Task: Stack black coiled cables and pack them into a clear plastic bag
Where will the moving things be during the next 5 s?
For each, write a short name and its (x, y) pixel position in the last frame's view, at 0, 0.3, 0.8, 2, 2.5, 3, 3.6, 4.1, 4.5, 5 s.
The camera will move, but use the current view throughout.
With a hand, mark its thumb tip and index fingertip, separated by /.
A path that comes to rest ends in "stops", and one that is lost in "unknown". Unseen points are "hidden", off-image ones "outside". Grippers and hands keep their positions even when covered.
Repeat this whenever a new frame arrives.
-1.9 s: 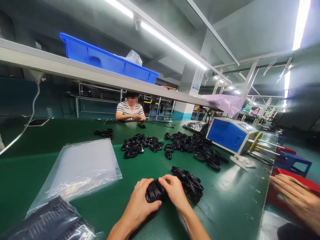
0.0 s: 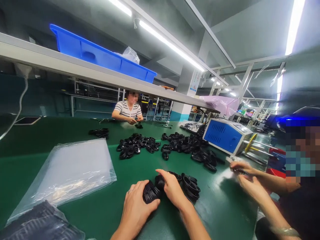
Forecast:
stack of black coiled cables: (151, 193) (152, 190) (152, 192) (140, 191) (142, 183) (144, 181) (143, 181) (150, 183) (147, 183) (145, 186)
left hand: (155, 200)/(151, 183) (155, 200)/(151, 183) (156, 201)/(151, 183) (128, 178)/(132, 174) (131, 177)/(134, 171) (134, 173)/(140, 174) (147, 180)/(142, 173) (152, 184)/(153, 177) (149, 186)/(151, 179) (146, 187)/(149, 188)
right hand: (166, 181)/(155, 172) (159, 177)/(154, 179) (161, 185)/(156, 180) (149, 178)/(149, 176) (155, 170)/(154, 168) (158, 167)/(155, 168) (156, 169)/(153, 168) (161, 169)/(158, 168) (158, 170)/(157, 169) (155, 170)/(155, 170)

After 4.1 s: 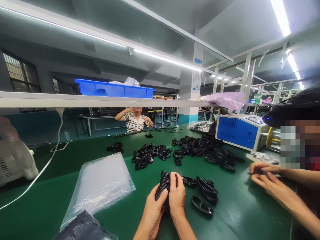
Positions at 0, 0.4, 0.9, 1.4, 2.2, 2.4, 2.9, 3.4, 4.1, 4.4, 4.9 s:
stack of black coiled cables: (165, 187) (162, 188) (161, 191) (160, 192) (157, 192) (158, 192) (157, 193) (158, 193) (157, 192) (160, 191) (153, 204)
left hand: (166, 188)/(167, 182) (163, 190)/(165, 184) (162, 191)/(165, 193) (161, 193)/(163, 193) (158, 192)/(160, 192) (157, 193)/(159, 192) (157, 193)/(159, 192) (157, 191)/(161, 193) (157, 190)/(157, 186) (153, 187)/(155, 185) (145, 185)/(147, 184)
right hand: (173, 173)/(172, 173) (171, 175)/(170, 174) (169, 175)/(168, 175) (167, 175)/(167, 175) (164, 178)/(166, 175) (164, 179)/(166, 175) (163, 178)/(165, 175) (163, 178)/(165, 176) (165, 177)/(164, 175) (165, 175)/(165, 174) (151, 185)/(151, 186)

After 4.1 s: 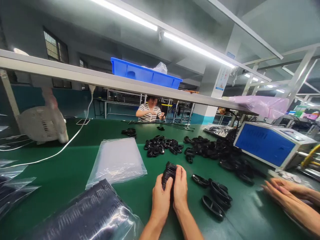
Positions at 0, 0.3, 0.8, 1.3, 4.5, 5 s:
stack of black coiled cables: (170, 179) (173, 179) (165, 189) (166, 191) outside outside
clear plastic bag of cables: (94, 215) (94, 215) (94, 215) (94, 215) hidden outside
left hand: (172, 178)/(170, 174) (168, 174)/(168, 173) (159, 170)/(160, 170) (161, 170)/(163, 173) unknown
right hand: (180, 168)/(177, 166) (180, 166)/(178, 165) (166, 172)/(164, 173) (169, 170)/(168, 180) outside unknown

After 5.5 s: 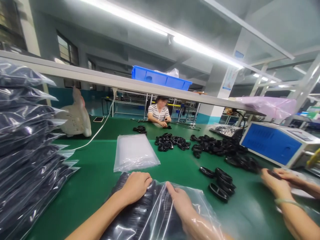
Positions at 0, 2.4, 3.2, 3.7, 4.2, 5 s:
stack of black coiled cables: (162, 207) (162, 195) (156, 197) (158, 195) (156, 197) hidden
clear plastic bag of cables: (150, 210) (157, 196) (148, 200) (148, 198) (147, 201) (146, 190)
left hand: (152, 177)/(151, 186) (159, 196)/(158, 177) (152, 188)/(154, 179) (155, 182)/(156, 178) (158, 176)/(159, 177) (170, 191)/(164, 177)
right hand: (172, 179)/(172, 192) (173, 197)/(169, 185) (166, 214)/(160, 199) unknown

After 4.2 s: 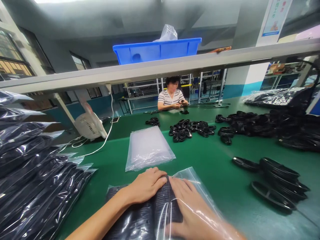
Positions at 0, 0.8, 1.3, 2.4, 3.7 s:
stack of black coiled cables: (166, 203) hidden hidden (158, 214) (153, 205)
clear plastic bag of cables: (155, 208) (157, 201) (148, 198) (125, 228) (128, 228)
left hand: (166, 178)/(170, 175) (183, 197)/(177, 176) (182, 200)/(177, 178) (161, 190)/(167, 175) (141, 179)/(147, 178)
right hand: (166, 225)/(162, 180) (234, 201)/(211, 184) outside unknown

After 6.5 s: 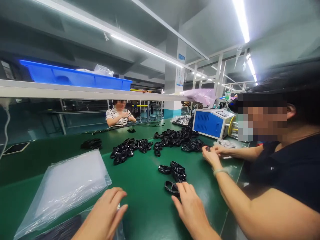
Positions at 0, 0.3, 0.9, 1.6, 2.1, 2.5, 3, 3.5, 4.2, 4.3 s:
black coiled cable: (172, 189) (171, 187) (157, 196) (159, 196) (158, 195) (158, 197) (158, 198) (158, 198) (154, 196) (154, 196)
left hand: (126, 208)/(128, 200) (163, 199)/(165, 188) (154, 191)/(154, 183) (163, 207)/(160, 185) (161, 205)/(159, 185) (161, 206)/(159, 186) (161, 210)/(159, 189) (161, 209)/(161, 191) (158, 203)/(156, 186) (157, 203)/(155, 186)
right hand: (178, 196)/(174, 188) (179, 191)/(176, 193) (163, 201)/(165, 203) (158, 191)/(159, 200) (158, 191)/(158, 199) (159, 191)/(162, 198) (159, 192)/(162, 199) (158, 192)/(160, 200) (157, 205)/(160, 211) (156, 204)/(160, 211)

